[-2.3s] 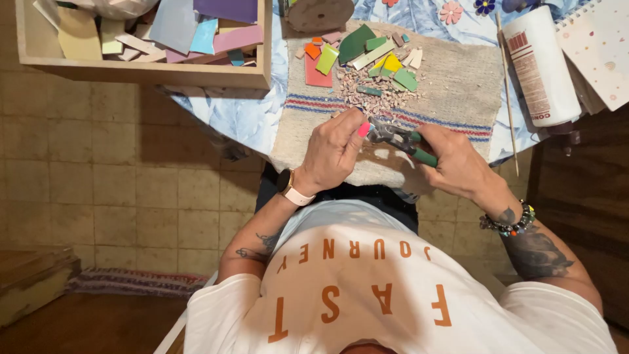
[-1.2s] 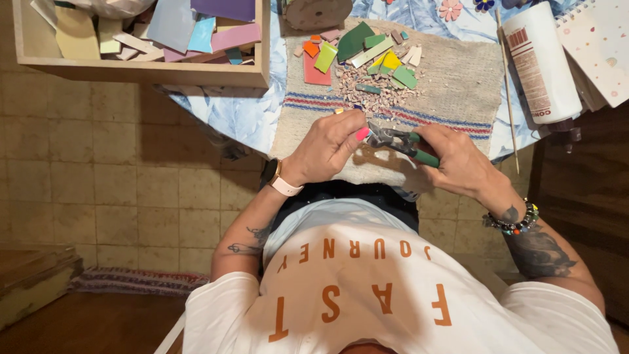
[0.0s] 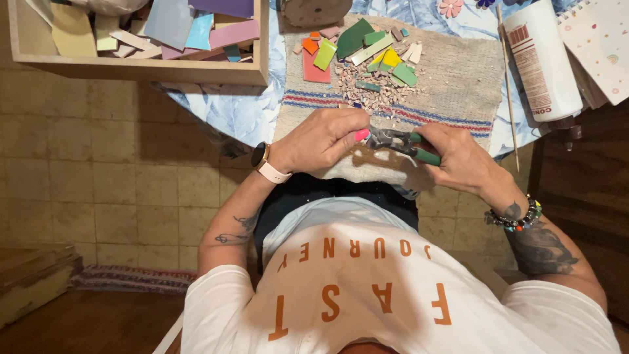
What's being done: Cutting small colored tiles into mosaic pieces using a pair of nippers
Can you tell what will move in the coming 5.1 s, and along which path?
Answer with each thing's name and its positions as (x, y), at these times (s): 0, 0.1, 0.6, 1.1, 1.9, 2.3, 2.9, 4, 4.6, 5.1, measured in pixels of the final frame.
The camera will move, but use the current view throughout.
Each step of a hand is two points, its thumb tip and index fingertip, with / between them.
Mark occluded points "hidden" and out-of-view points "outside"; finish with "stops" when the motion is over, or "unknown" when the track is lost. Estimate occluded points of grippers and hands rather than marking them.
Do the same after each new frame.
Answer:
left hand: (361, 132)/(375, 130) (362, 129)/(372, 130) (361, 128)/(363, 137) (362, 126)/(363, 137) (363, 133)/(369, 141) (368, 123)/(371, 127) (365, 123)/(371, 128) (369, 124)/(376, 126) (366, 122)/(369, 131) (369, 123)/(374, 128)

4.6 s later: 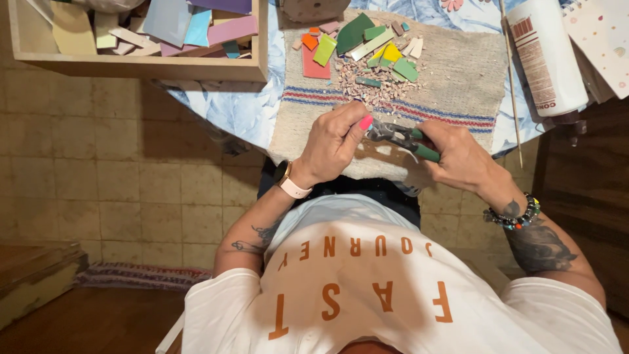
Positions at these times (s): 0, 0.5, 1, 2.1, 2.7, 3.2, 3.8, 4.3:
small light blue tile piece: (369, 130) (370, 131) (370, 129) (376, 125) (375, 116) stops
right hand: (423, 161)/(416, 139) (420, 154)/(418, 131) (423, 153)/(419, 132) (423, 147)/(426, 127) (418, 142)/(429, 136) (422, 144)/(432, 140) (418, 145)/(430, 140) (420, 152)/(420, 130)

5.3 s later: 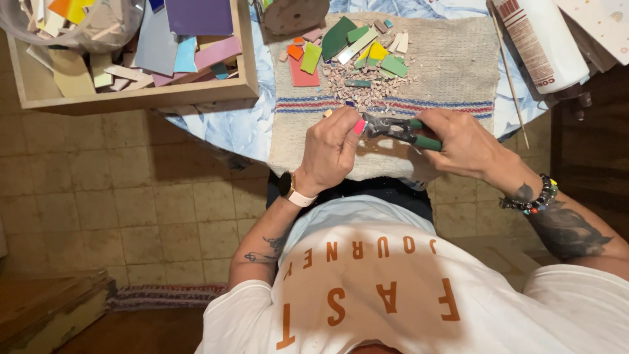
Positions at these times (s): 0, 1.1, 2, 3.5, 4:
green-handled tile nippers: (402, 131) (403, 130) (403, 129) (416, 94) (416, 94)
small light blue tile piece: (365, 122) (364, 121) (363, 119) (404, 109) outside
left hand: (359, 124)/(359, 134) (358, 125)/(358, 134) (356, 120)/(359, 133) (397, 113)/(403, 131) (383, 49)/(391, 38)
right hand: (421, 147)/(417, 128) (420, 142)/(426, 135) (420, 142)/(419, 131) (405, 123)/(403, 115) outside

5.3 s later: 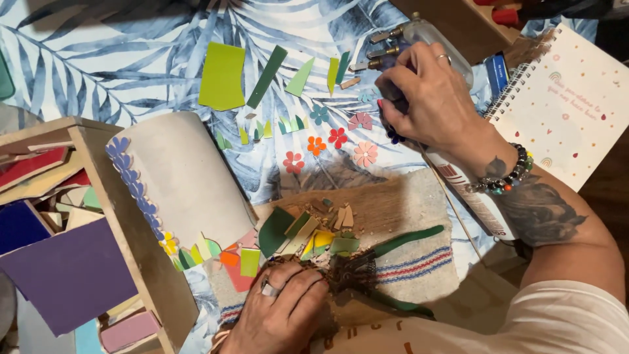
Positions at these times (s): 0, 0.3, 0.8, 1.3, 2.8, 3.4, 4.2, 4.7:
wooden box of colored tiles: (69, 251) (69, 251) (69, 251) (69, 251) (69, 251) (69, 251) (69, 251) (56, 244)
small light blue tile piece: (376, 95) (377, 96) (373, 97) (373, 98) (375, 179) hidden hidden hidden
left hand: (318, 293)/(324, 279) (315, 295)/(325, 280) (311, 289)/(324, 279) (310, 289)/(323, 279) (314, 304)/(322, 290) outside outside outside
right hand: (383, 104)/(390, 78) (384, 99)/(388, 83) (383, 99)/(385, 86) (382, 100)/(384, 87) (428, 280)/(421, 265) (374, 332)/(401, 317) outside/(418, 337) outside

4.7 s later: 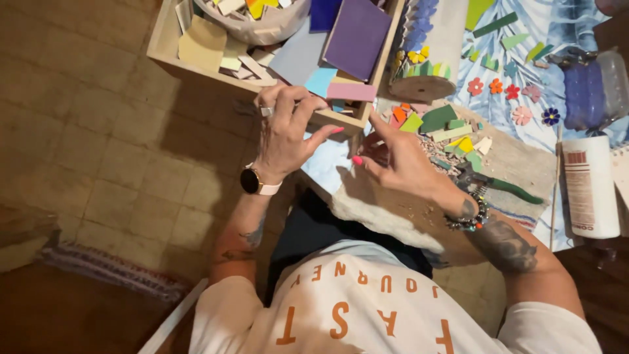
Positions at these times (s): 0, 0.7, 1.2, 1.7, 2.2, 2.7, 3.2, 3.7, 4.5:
wooden box of colored tiles: (285, 34) (274, 25) (278, 24) (279, 19) (277, 19) (277, 18) (278, 17) (279, 14) (275, 21)
left hand: (339, 127)/(325, 104) (323, 127)/(299, 105) (324, 130)/(297, 106) (324, 128)/(300, 106) (324, 128)/(300, 103) (325, 129)/(300, 104) (323, 130)/(299, 107) stops
right hand: (362, 163)/(365, 110) (381, 127)/(372, 98) (353, 103)/(328, 54) (364, 100)/(374, 63) (381, 98)/(371, 85) (380, 88)/(385, 90) (385, 89)/(386, 84) (354, 137)/(359, 135) (365, 120)/(358, 91)

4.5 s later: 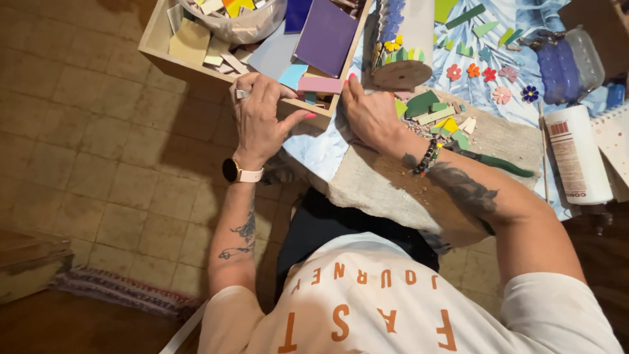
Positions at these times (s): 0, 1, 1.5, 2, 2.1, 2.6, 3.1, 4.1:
green-handled tile nippers: (474, 167) (474, 167) (474, 167) (474, 173) (475, 170) (536, 173) (500, 174) (466, 188)
wooden box of colored tiles: (265, 22) (330, 43) stops
small light blue tile fragment: hidden (471, 158) (474, 191) (442, 185) (441, 182) hidden hidden (463, 173)
left hand: (313, 114)/(291, 99) (462, 154)/(447, 160) (481, 184)/(467, 194) (447, 174)/(437, 192) (446, 170)/(437, 189) (458, 166)/(444, 183) (461, 166)/(446, 181) (465, 167)/(450, 178)
right hand: (356, 110)/(346, 84) (468, 169)/(471, 147) (480, 194)/(474, 171) (465, 199)/(484, 201) (475, 197)/(487, 202) (561, 199)/(557, 204) (511, 188)/(503, 173) (494, 199)/(493, 186)

